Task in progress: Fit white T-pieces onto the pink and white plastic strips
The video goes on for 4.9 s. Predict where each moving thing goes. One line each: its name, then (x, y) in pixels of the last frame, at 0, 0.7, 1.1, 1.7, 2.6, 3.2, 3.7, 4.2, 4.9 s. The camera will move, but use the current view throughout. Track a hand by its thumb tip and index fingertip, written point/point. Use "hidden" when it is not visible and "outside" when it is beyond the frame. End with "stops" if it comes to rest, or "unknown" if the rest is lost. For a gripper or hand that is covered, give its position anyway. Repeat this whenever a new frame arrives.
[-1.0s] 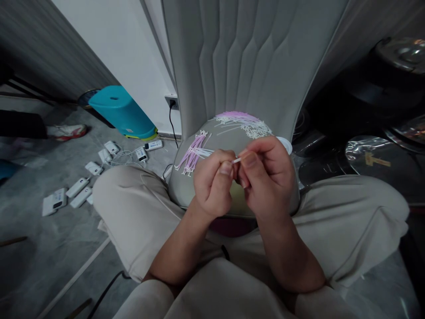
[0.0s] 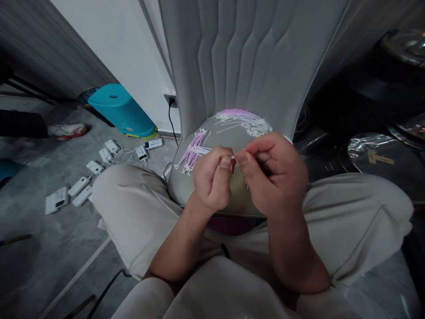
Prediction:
pink plastic strip: hidden hidden hidden hidden hidden (223, 156) (229, 157) (225, 150) (221, 142)
white plastic T-piece: (234, 158) (242, 158) (247, 153) (247, 146) (246, 145) (246, 147) (250, 148) (251, 150) (252, 153)
left hand: (229, 159)/(236, 170) (242, 160)/(246, 172) (253, 161)/(251, 159) (251, 152)/(247, 150) (243, 152)/(246, 145) (243, 150)/(234, 139) (247, 148)/(237, 136) (248, 146)/(237, 147) (252, 152)/(244, 144)
right hand: (231, 158)/(241, 159) (241, 153)/(251, 160) (248, 144)/(255, 153) (250, 133)/(253, 146) (250, 130)/(255, 147) (254, 129)/(251, 148) (259, 132)/(254, 147) (256, 133)/(254, 147) (255, 135)/(253, 149)

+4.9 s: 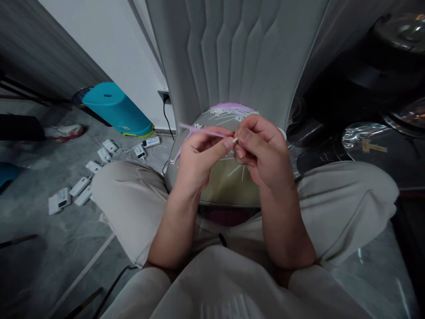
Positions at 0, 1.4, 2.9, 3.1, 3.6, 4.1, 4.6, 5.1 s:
pink plastic strip: (207, 132) (199, 149) stops
left hand: (236, 140)/(231, 134) (227, 135)/(225, 137) (224, 135)/(228, 134) (225, 134)/(229, 134) (223, 135)/(225, 135) stops

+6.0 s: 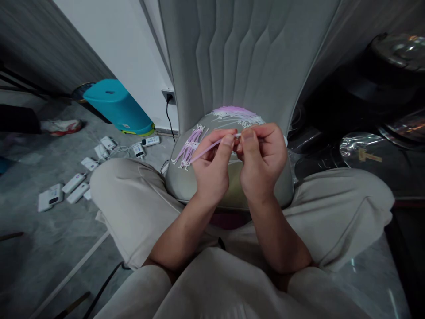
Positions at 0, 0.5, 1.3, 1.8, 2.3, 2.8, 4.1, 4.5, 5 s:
pink plastic strip: (211, 146) (211, 146) (210, 149) (208, 156) (209, 160) (218, 161) (214, 172) (212, 174) (212, 175)
left hand: (232, 134)/(234, 133) (233, 134)/(234, 135) (233, 133)/(235, 134) (236, 136)/(238, 139) (238, 142)/(240, 142) (243, 143)/(252, 131) (237, 147)/(243, 127) (236, 148)/(244, 128) (243, 148)/(257, 130)
right hand: (248, 125)/(246, 137) (246, 129)/(247, 140) (247, 128)/(246, 142) (245, 129)/(246, 145) (246, 129)/(245, 144) (253, 120)/(250, 138) (241, 123)/(250, 139) (233, 124)/(247, 142) (242, 126)/(250, 143)

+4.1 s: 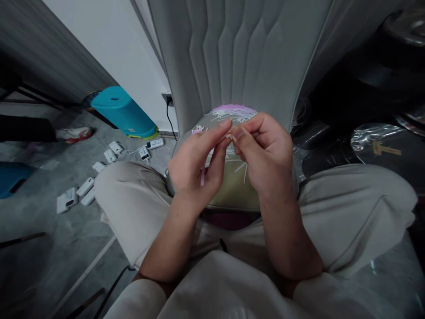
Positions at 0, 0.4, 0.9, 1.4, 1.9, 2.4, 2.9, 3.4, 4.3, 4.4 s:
pink plastic strip: (203, 174) (202, 176) (201, 177) (199, 174) (207, 172) (199, 168) (206, 173) (199, 178) (194, 165) (195, 166)
white plastic T-piece: (229, 136) (229, 139) (231, 137) (236, 142) (237, 138) (238, 138) (245, 134) (236, 146) (220, 143) (221, 143)
left hand: (228, 147)/(230, 125) (227, 148)/(233, 126) (234, 148)/(244, 128) (245, 158)/(239, 149) (235, 149)/(252, 146) (228, 140)/(236, 141) (223, 136)/(231, 158) (230, 134)/(218, 171) (214, 134)/(215, 163) (215, 136)/(216, 163)
right hand: (229, 121)/(242, 138) (221, 122)/(239, 141) (231, 125)/(242, 142) (240, 124)/(247, 143) (245, 116)/(250, 142) (245, 118)/(249, 143) (252, 113)/(257, 140) (241, 125)/(243, 146) (224, 127)/(230, 141) (222, 127)/(230, 143)

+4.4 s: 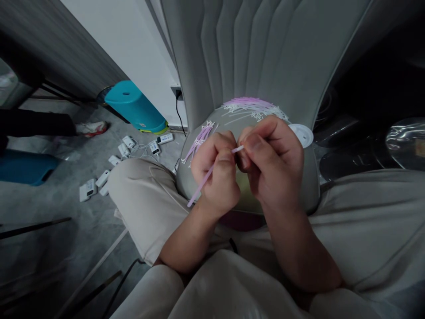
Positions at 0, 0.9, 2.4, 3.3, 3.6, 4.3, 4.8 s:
pink plastic strip: (208, 175) (212, 178) (208, 181) (210, 185) (211, 184) (218, 178) (220, 165)
white plastic T-piece: (240, 148) (240, 151) (238, 153) (239, 155) (238, 156) (254, 147) (260, 140)
left hand: (234, 140)/(233, 172) (236, 146)/(236, 174) (232, 148)/(233, 175) (234, 151)/(237, 176) (234, 151)/(236, 178) (257, 156)/(257, 167) (267, 147)/(259, 144)
right hand: (243, 129)/(251, 148) (246, 134)/(252, 152) (248, 133)/(249, 153) (244, 142)/(249, 156) (245, 141)/(248, 155) (260, 132)/(266, 152) (272, 122)/(273, 146)

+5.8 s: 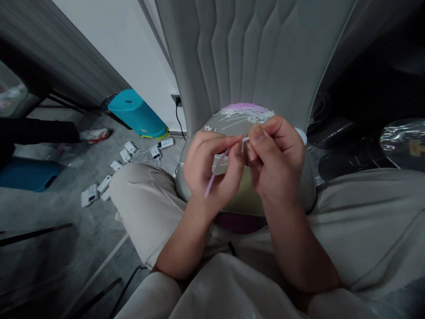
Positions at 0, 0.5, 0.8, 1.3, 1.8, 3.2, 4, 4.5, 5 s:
pink plastic strip: (215, 170) (215, 174) (213, 174) (213, 172) (218, 171) (213, 167) (207, 176) (203, 179) (200, 179)
white plastic T-piece: (245, 140) (243, 142) (242, 143) (244, 143) (250, 140) (246, 142) (243, 143) (242, 149) (239, 152)
left hand: (248, 154)/(245, 141) (244, 155)/(235, 147) (244, 156)/(241, 149) (247, 152)/(250, 147) (251, 151)/(259, 143) (244, 144)/(247, 146) (242, 148)/(240, 153) (238, 151)/(240, 158) (238, 154)/(236, 156)
right hand: (253, 125)/(259, 143) (249, 128)/(255, 146) (248, 130)/(253, 151) (249, 127)/(254, 148) (259, 120)/(262, 145) (254, 128)/(260, 148) (253, 125)/(252, 146) (252, 132)/(255, 154) (245, 137)/(253, 156)

